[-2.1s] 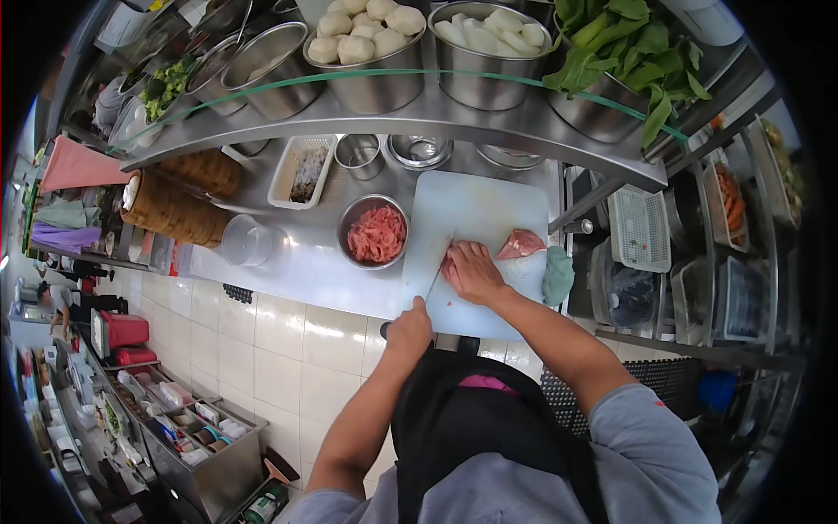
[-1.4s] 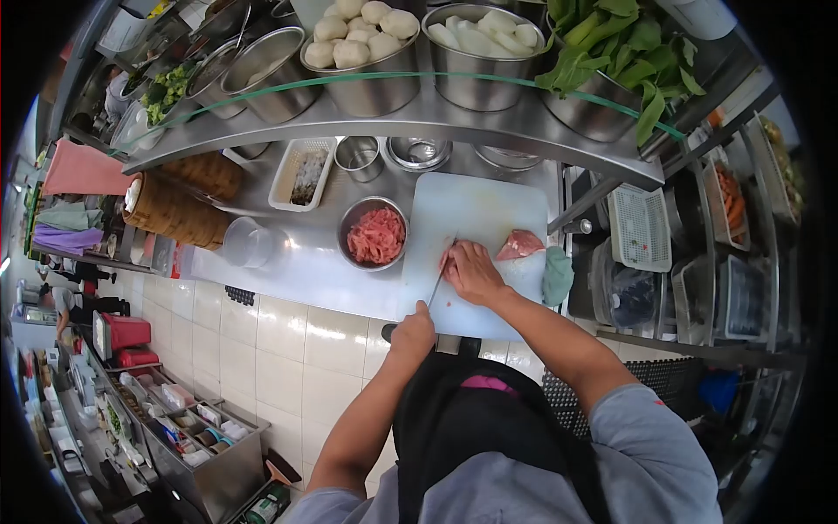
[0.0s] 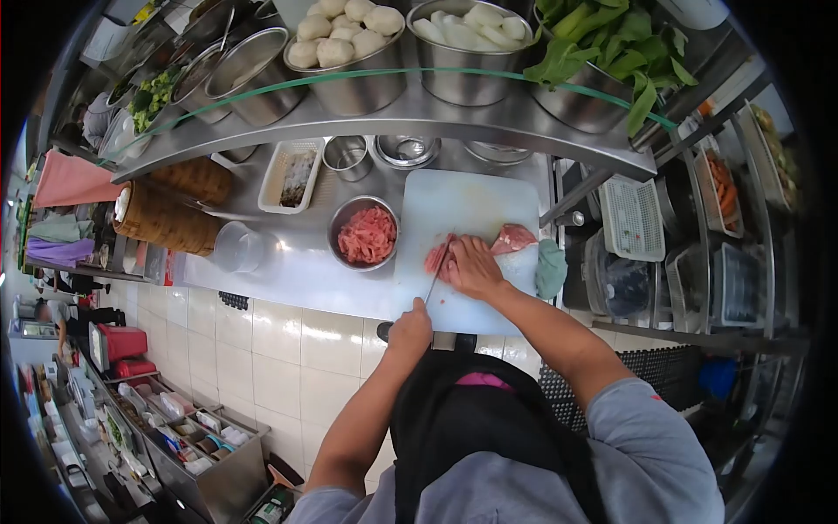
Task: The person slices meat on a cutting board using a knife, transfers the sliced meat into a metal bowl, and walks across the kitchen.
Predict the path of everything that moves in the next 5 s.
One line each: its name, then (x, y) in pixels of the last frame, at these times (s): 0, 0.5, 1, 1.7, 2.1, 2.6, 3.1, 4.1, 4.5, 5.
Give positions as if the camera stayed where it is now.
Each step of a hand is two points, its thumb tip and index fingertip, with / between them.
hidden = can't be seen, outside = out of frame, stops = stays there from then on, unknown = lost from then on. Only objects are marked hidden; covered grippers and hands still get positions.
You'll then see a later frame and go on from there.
right hand: (452, 262)/(454, 245) (453, 261)/(454, 242) (452, 260)/(456, 245) (461, 269)/(456, 253) (461, 268)/(458, 252) (459, 267)/(458, 250) (462, 269)/(464, 257) stops

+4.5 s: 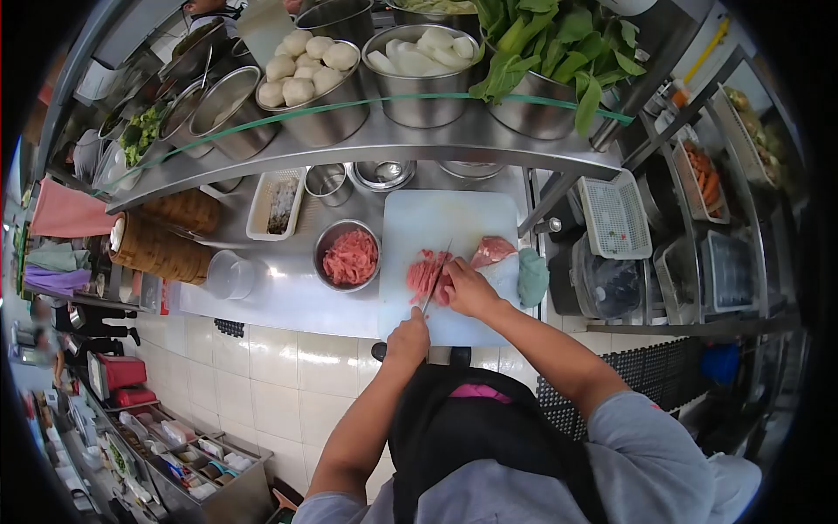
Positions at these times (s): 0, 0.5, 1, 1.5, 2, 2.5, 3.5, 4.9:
yellow-handled kitchen knife: (431, 290) (432, 293) (427, 305) (426, 307) (427, 307) (427, 307) (414, 311) (390, 326)
left hand: (419, 321)/(414, 318) (424, 323)/(417, 321) (417, 335)/(410, 335) (420, 335)/(410, 334) (418, 333)/(410, 335) (417, 333)/(409, 334) (410, 340)/(398, 333) (383, 360)/(371, 360)
right hand: (448, 285)/(447, 269) (447, 288)/(448, 271) (450, 290)/(451, 274) (455, 302)/(452, 276) (455, 303)/(451, 277) (455, 303)/(451, 275) (448, 300)/(446, 275) (467, 290)/(462, 273)

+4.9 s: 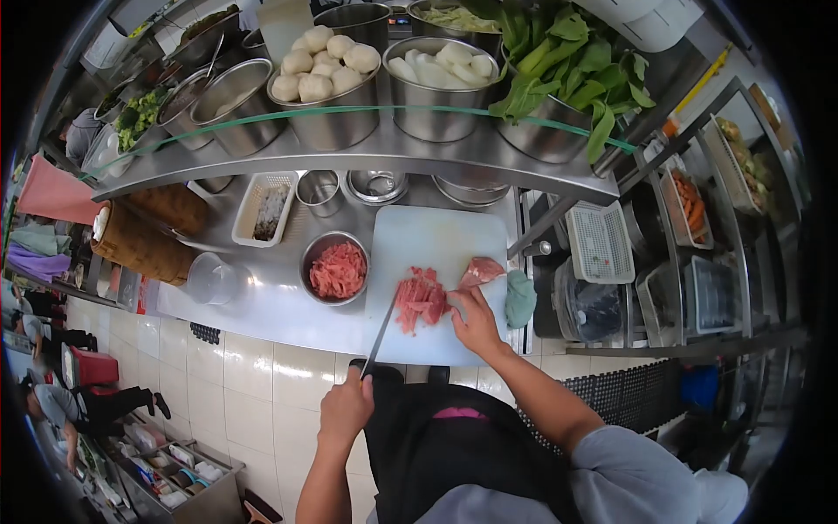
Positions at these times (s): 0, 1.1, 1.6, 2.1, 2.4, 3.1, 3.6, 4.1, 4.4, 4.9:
yellow-handled kitchen knife: (377, 342) (411, 331) (413, 334) (420, 316) (409, 334) (411, 336) (426, 318) (416, 333) (424, 327) (417, 338)
left hand: (369, 377)/(356, 377) (401, 355)/(392, 355) (401, 363)/(392, 362) (411, 345)/(403, 342) (399, 362)/(390, 361) (401, 368)/(392, 364) (413, 348)/(407, 346) (403, 360)/(395, 358) (412, 357)/(406, 355) (404, 364)/(395, 362)

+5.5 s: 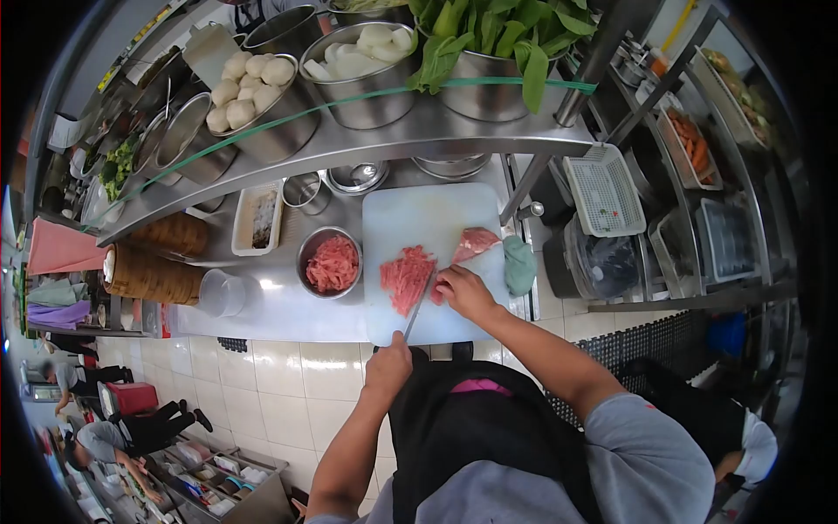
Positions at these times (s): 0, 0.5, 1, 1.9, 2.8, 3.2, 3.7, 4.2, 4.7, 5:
yellow-handled kitchen knife: (414, 314) (421, 308) (424, 311) (418, 323) (423, 317) (426, 313) (424, 310) (382, 333) (387, 319) (360, 316)
left hand: (405, 342)/(398, 342) (411, 334)/(404, 333) (415, 341)/(408, 340) (408, 349)/(400, 347) (413, 345)/(405, 344) (415, 342)/(408, 342) (409, 336)/(403, 333) (368, 366)/(352, 350) (386, 351)/(376, 331) (355, 353)/(348, 333)
right hand: (442, 284)/(441, 278) (442, 284)/(440, 278) (443, 287)/(437, 281) (446, 287)/(443, 282) (446, 285)/(445, 283) (446, 283)/(445, 280) (447, 284)/(447, 279) (427, 292)/(419, 280) (404, 318)/(410, 259) (398, 306)/(390, 265)

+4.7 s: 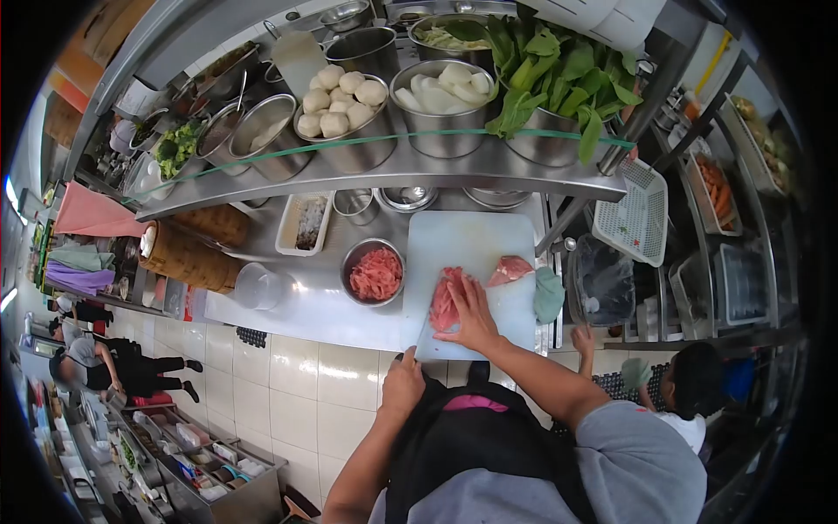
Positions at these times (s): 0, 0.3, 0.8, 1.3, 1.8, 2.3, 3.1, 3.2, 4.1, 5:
yellow-handled kitchen knife: (422, 331) (398, 325) (367, 336) (323, 351) (327, 347) (332, 339) (429, 321) (411, 321) (400, 328) (354, 326)
raw meat slices: (445, 301) (441, 303) (449, 298) (406, 264) (374, 268) (368, 263) (459, 306) (455, 308) (427, 290) (371, 266)
left hand: (417, 361)/(410, 342) (389, 360)/(384, 340) (359, 369)/(355, 350) (322, 383)/(317, 369) (327, 384)/(322, 372) (330, 377)/(327, 366) (405, 347)/(407, 328) (396, 349)/(397, 333) (390, 351)/(388, 341) (351, 333)/(355, 331)
right hand: (438, 333)/(451, 279) (433, 321)/(432, 282) (435, 308)/(437, 295) (379, 269)/(384, 252) (352, 267)/(359, 254) (352, 270)/(363, 240) (473, 295)/(478, 273) (469, 307)/(466, 278) (416, 298)/(416, 268) (357, 306)/(349, 279)

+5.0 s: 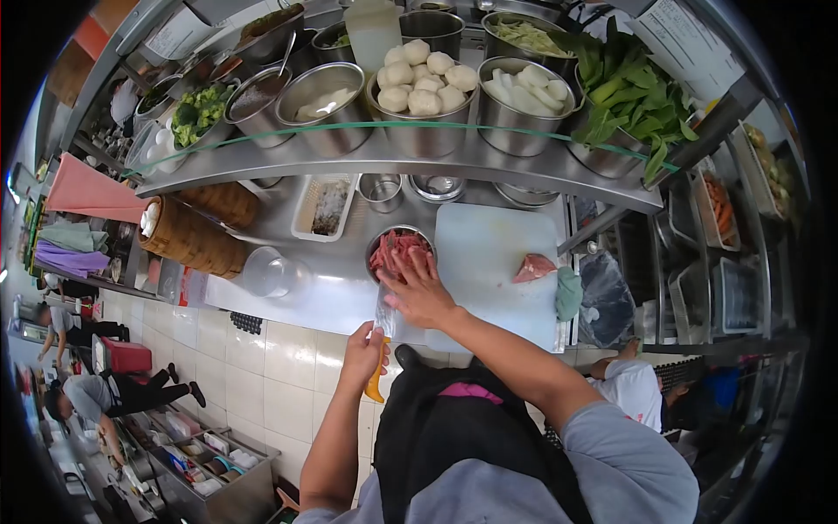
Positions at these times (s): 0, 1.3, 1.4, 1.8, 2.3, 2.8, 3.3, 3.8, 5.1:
yellow-handled kitchen knife: (384, 318) (355, 330) (350, 327) (446, 363) (461, 321) (466, 325) (461, 326) (470, 321) (478, 325)
wedge-shaped chunk of raw meat: (534, 269) (534, 269) (534, 269) (526, 271) (496, 294) (492, 295) (489, 298) (500, 295) (493, 299)
left hand: (382, 326)/(384, 324) (354, 353)/(355, 346) (351, 351)/(350, 342) (416, 384)/(416, 377) (449, 348)/(441, 346) (457, 346)/(448, 350) (454, 344)/(444, 350) (458, 342)/(447, 345) (463, 362)/(459, 356)
right hand: (388, 298)/(381, 269) (426, 277)/(426, 272) (415, 269)/(406, 252) (536, 273)/(528, 254) (509, 300)/(507, 286) (498, 300)/(497, 293) (494, 299)/(494, 295) (508, 303)/(510, 301) (507, 299)/(503, 294)

